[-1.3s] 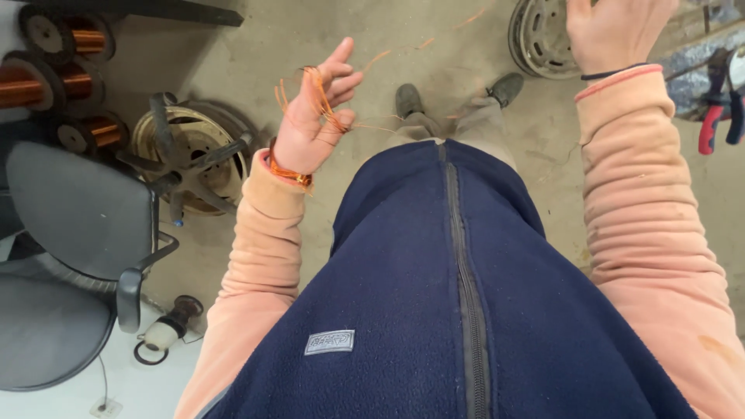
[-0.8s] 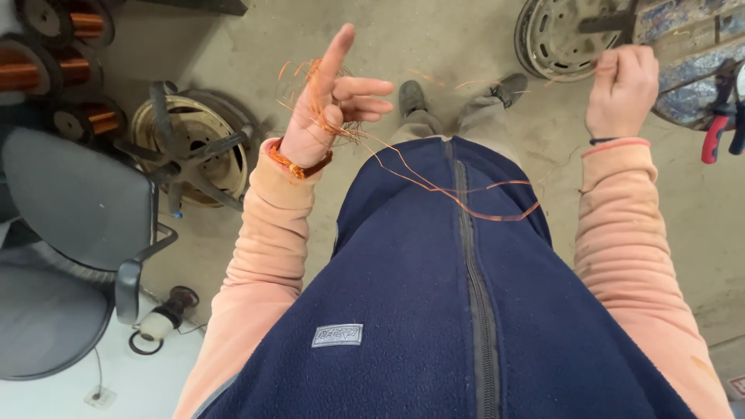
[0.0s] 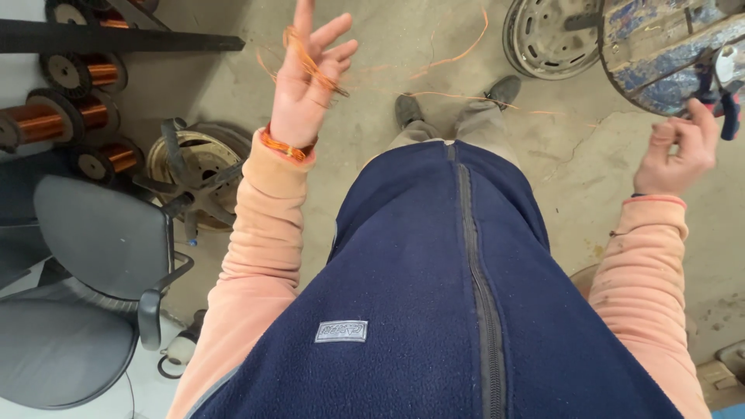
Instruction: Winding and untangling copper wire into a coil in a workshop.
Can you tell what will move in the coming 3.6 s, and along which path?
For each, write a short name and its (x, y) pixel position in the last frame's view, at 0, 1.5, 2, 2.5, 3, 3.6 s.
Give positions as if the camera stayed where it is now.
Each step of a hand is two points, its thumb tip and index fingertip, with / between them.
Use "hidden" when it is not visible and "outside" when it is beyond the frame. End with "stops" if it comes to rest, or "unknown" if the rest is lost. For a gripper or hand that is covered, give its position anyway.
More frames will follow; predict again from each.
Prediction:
loosely coiled copper wire: (310, 65) (505, 56) (526, 48) (534, 67) (436, 109) (327, 100)
left hand: (336, 67)/(306, 8) (562, 56)/outside (546, 66)/outside (539, 106)/(559, 47) (472, 140)/(476, 56) (350, 86)/(300, 62)
right hand: (662, 124)/(659, 123) outside (601, 53)/(612, 44) (577, 59)/(588, 49) (570, 42)/(575, 34) (558, 77)/(569, 69)

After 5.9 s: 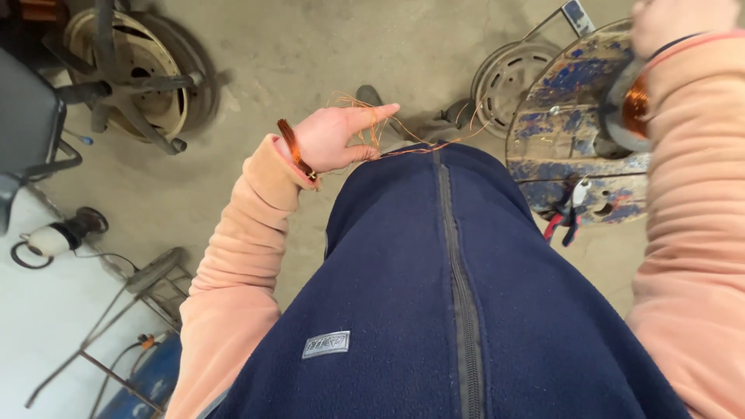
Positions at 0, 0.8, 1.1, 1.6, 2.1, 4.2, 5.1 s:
loosely coiled copper wire: (368, 126) (355, 62) (337, 96) (203, 11) outside outside outside
left hand: (372, 156)/(396, 103) (370, 100)/(384, 44) (336, 119)/(369, 78) (206, 10)/outside outside outside outside
right hand: (630, 13)/(648, 23) (450, 136)/(462, 140) (437, 153)/(448, 158) (442, 145)/(452, 150) (447, 167)/(455, 172) outside (546, 38)/(559, 47)

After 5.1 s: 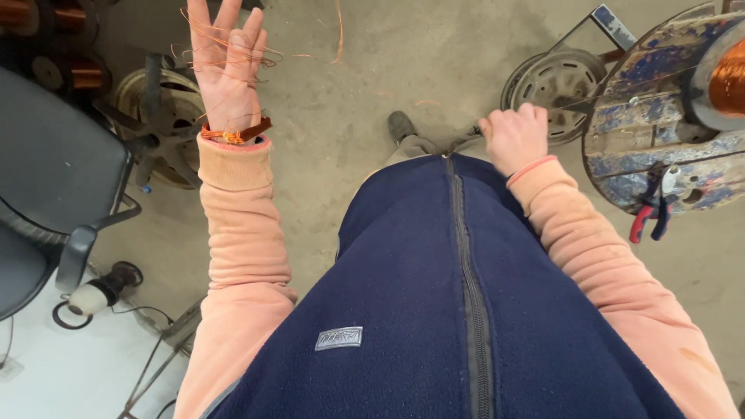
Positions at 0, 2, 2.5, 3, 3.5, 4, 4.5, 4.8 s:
loosely coiled copper wire: (227, 49) (477, 96) (395, 96) (391, 51) (342, 56) (302, 88) (301, 87) (290, 77)
left hand: (238, 38)/outside (509, 98)/(493, 44) (446, 92)/(408, 42) (417, 43)/outside (361, 52)/outside (320, 89)/(324, 32) (321, 88)/(320, 33) (317, 75)/(315, 23)

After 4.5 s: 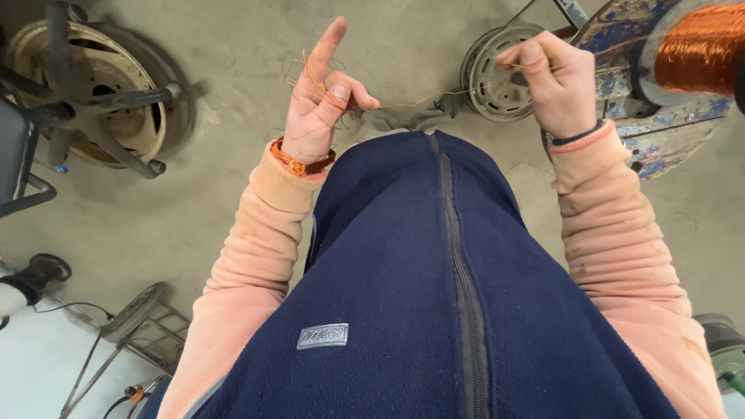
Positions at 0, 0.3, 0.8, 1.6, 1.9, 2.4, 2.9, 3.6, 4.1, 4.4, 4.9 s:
loosely coiled copper wire: (317, 86) (311, 78) (318, 92) (399, 75) (407, 64) (409, 58) (408, 61) (401, 56) (394, 63) (402, 78) (410, 67)
left hand: (344, 89)/(338, 27) (340, 76)/(333, 15) (344, 93)/(340, 36) (430, 89)/(438, 35) (439, 75)/(446, 20) (448, 70)/(453, 20) (449, 78)/(457, 26) (435, 66)/(439, 18) (432, 78)/(443, 29) (441, 96)/(456, 46) (464, 111)/(489, 47)
right hand: (523, 44)/(511, 61) (538, 76)/(531, 74) (534, 175)/(540, 177) (563, 169)/(563, 166) (570, 145)/(571, 144) (559, 148)/(548, 152) (548, 149)/(553, 140) (539, 167)/(538, 159) (513, 166)/(521, 153) (535, 162)/(537, 160) (565, 179)/(575, 187)

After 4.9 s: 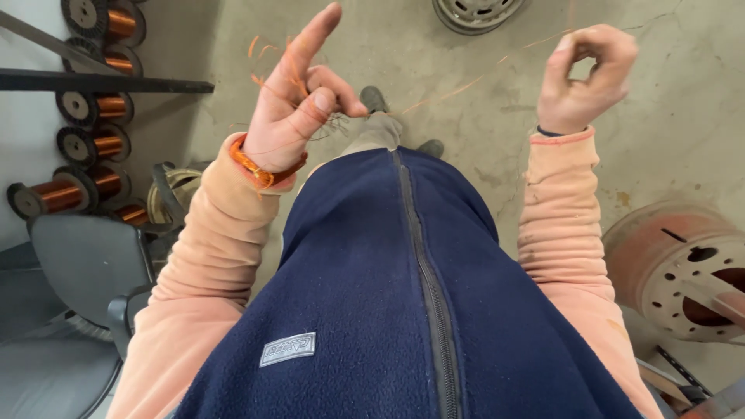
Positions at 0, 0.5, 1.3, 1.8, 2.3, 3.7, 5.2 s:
loosely coiled copper wire: (291, 91) (229, 97) (364, 90) outside outside outside hidden
left hand: (330, 98)/(324, 23) (257, 90)/(225, 20) (378, 119)/(424, 47) outside outside outside outside
right hand: (566, 41)/(583, 41) (497, 93)/(486, 86) (703, 145)/(701, 159) unknown

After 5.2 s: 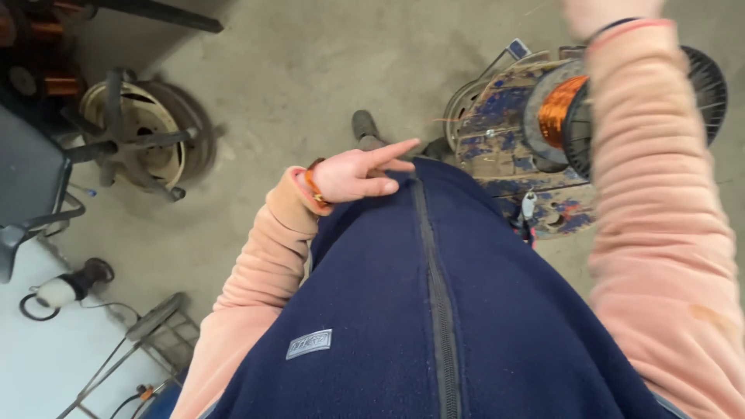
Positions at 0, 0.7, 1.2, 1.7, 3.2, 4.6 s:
left hand: (390, 182)/(405, 129) (424, 179)/(458, 149) (436, 178)/(448, 119) (407, 147)/(391, 77) (364, 134)/(343, 65) (416, 130)/(436, 93)
right hand: outside/(551, 18) (593, 239)/(580, 243) outside/(721, 94) (495, 48)/(529, 56) (500, 41)/(510, 43) (478, 23)/(491, 36)

